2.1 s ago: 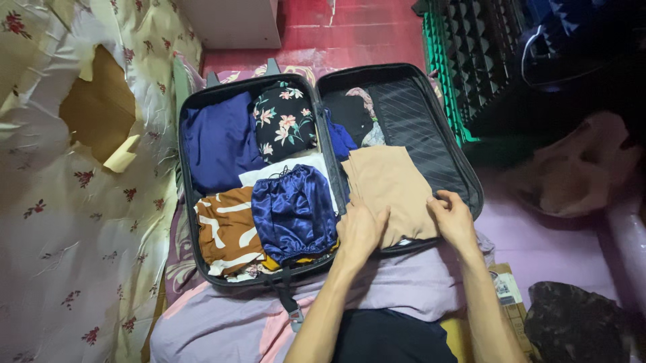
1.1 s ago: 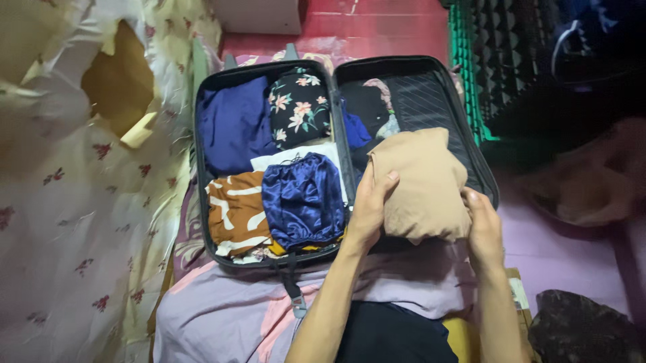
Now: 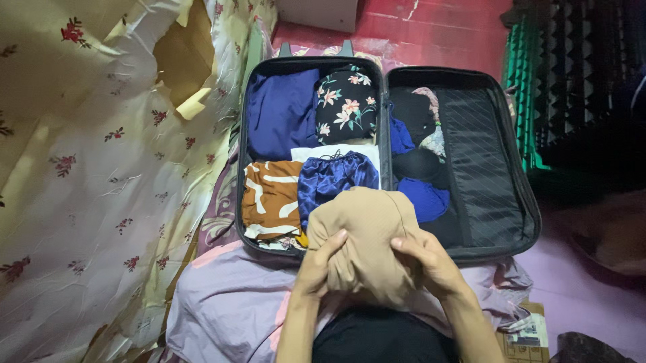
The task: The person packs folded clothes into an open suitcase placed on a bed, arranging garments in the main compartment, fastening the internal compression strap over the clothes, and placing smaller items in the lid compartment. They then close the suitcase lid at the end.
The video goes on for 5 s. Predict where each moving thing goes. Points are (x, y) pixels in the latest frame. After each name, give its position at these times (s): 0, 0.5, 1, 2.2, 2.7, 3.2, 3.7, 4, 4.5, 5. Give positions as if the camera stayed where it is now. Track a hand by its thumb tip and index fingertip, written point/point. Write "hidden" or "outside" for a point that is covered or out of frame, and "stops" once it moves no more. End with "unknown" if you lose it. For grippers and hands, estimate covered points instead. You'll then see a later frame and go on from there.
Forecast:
folded beige garment: (365, 242) (345, 266) (340, 266) (338, 196) (336, 183) (336, 179) (334, 189) stops
left hand: (343, 236)/(348, 216) (324, 263)/(334, 239) (303, 242)/(325, 226) (320, 176)/(309, 167) (322, 170)/(309, 143) (355, 195)/(347, 156) (365, 234)/(353, 188) (362, 236)/(354, 192) (372, 228)/(370, 197) (372, 222)/(365, 203)
right hand: (398, 240)/(392, 239) (370, 245)/(358, 240) (386, 231)/(367, 225) (363, 173)/(371, 155) (355, 179)/(374, 150) (338, 167)/(361, 143) (330, 151)/(338, 148) (327, 152)/(334, 147) stops

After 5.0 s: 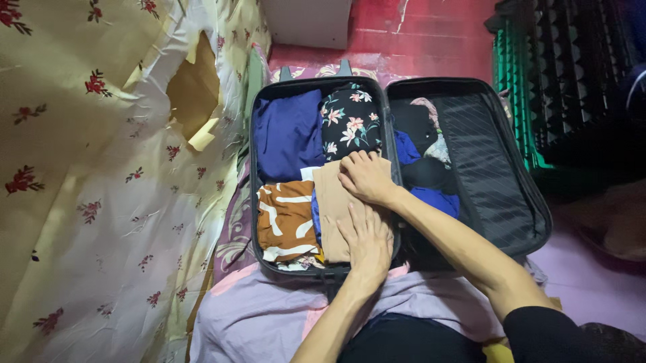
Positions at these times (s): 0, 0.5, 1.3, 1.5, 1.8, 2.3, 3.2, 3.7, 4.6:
black compression strap with buckle: (331, 288) (331, 288) (331, 288) (331, 288) (331, 288) (331, 288) (321, 295) (316, 256) (328, 223)
left hand: (391, 238)/(381, 219) (370, 222)/(337, 193) (313, 170)/(310, 172) (324, 160)/(312, 168) (340, 157)/(317, 167) (327, 236)/(322, 246) (315, 309)/(327, 316) (315, 232)/(328, 237) (322, 202)/(317, 211)
right hand: (340, 177)/(345, 169) (341, 178)/(348, 171) (334, 224)/(333, 194) (340, 224)/(341, 192) (339, 224)/(341, 190) (337, 226)/(338, 190) (338, 223)/(340, 188) (325, 247)/(321, 255) (338, 216)/(328, 215)

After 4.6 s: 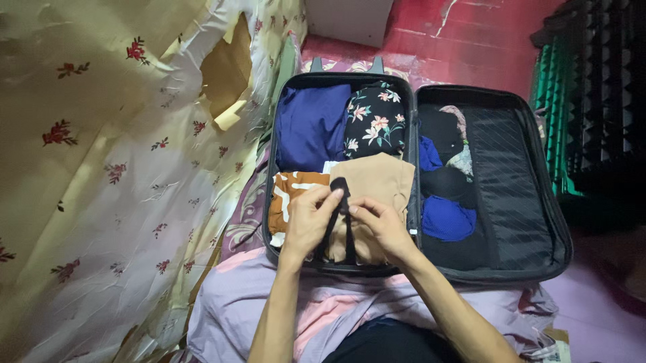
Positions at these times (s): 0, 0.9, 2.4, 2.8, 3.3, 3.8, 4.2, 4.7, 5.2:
black compression strap with buckle: (342, 214) (352, 202) (347, 199) (347, 195) stops
left hand: (339, 193)/(332, 201) (351, 182)/(352, 180) (343, 157)/(346, 160) stops
right hand: (352, 209)/(343, 207) (364, 165)/(361, 168) (356, 57)/(359, 56) (340, 60)/(351, 63) (336, 59)/(346, 71) (350, 48)/(350, 49) (388, 41)/(399, 36) (387, 42)/(384, 65) (374, 51)/(389, 50)

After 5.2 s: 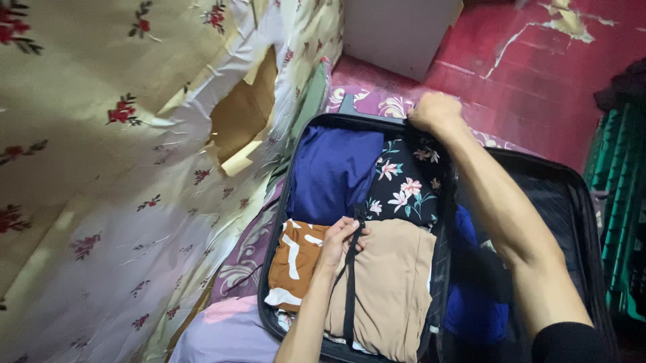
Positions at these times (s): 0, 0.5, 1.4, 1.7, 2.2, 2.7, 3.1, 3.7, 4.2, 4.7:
right hand: (409, 108)/(425, 109) (352, 147)/(363, 142) (350, 150)/(360, 144) (349, 152)/(361, 145) (362, 141)/(365, 137) (395, 144)/(403, 151) (385, 153)/(396, 156) (375, 163)/(374, 151) (373, 165)/(376, 162) (380, 145)/(381, 149)

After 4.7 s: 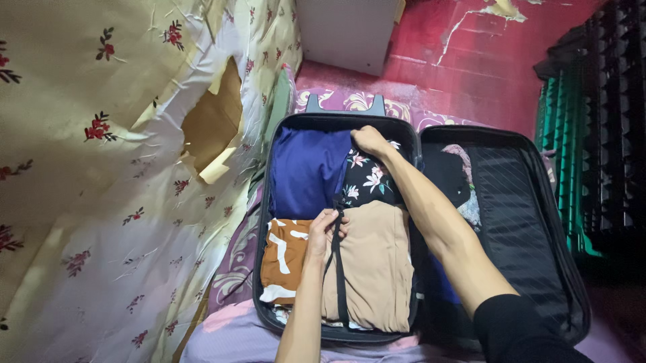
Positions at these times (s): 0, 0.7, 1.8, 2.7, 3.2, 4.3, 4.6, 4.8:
black compression strap with buckle: (338, 262) (340, 260) (340, 261) (340, 262) (339, 262) (349, 265) (355, 277) (365, 286)
black compression strap with clip: hidden hidden (366, 136) (352, 137) (363, 152) (367, 167) (369, 184) (366, 196)
left hand: (333, 212)/(337, 215) (334, 211)/(339, 213) (334, 211)/(338, 214) (334, 212)/(338, 215) (332, 212)/(336, 215) (352, 213)/(354, 215) (364, 233)/(365, 233) (375, 256)/(374, 256)
right hand: (352, 134)/(355, 139) (347, 151)/(346, 152) (375, 140)/(380, 130) (360, 138)/(358, 140) (366, 164)/(374, 154) (374, 165)/(372, 169) (383, 198)/(376, 198) (374, 213)/(371, 213)

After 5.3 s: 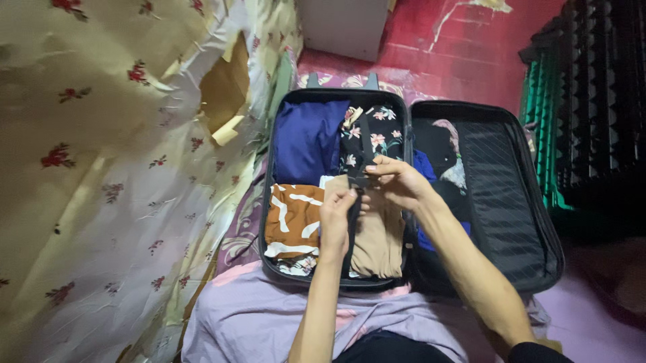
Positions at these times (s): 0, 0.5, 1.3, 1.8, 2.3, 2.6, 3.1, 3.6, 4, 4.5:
black compression strap with buckle: (352, 228) (355, 225) (354, 220) (347, 220) (342, 222) (341, 225) (347, 220) stops
black compression strap with clip: (365, 143) (364, 141) (361, 141) (352, 144) stops
left hand: (353, 192)/(356, 195) (349, 191)/(356, 190) (346, 184)/(350, 189) (351, 191)/(351, 198) (344, 186)/(346, 193) (346, 188)/(346, 197) (346, 185)/(354, 188) (340, 178)/(349, 182) stops
right hand: (372, 166)/(379, 166) (371, 179)/(367, 176) (363, 180)/(359, 175) (362, 173)/(351, 183) (360, 170)/(357, 178) (356, 171)/(353, 179) (354, 166)/(358, 178) stops

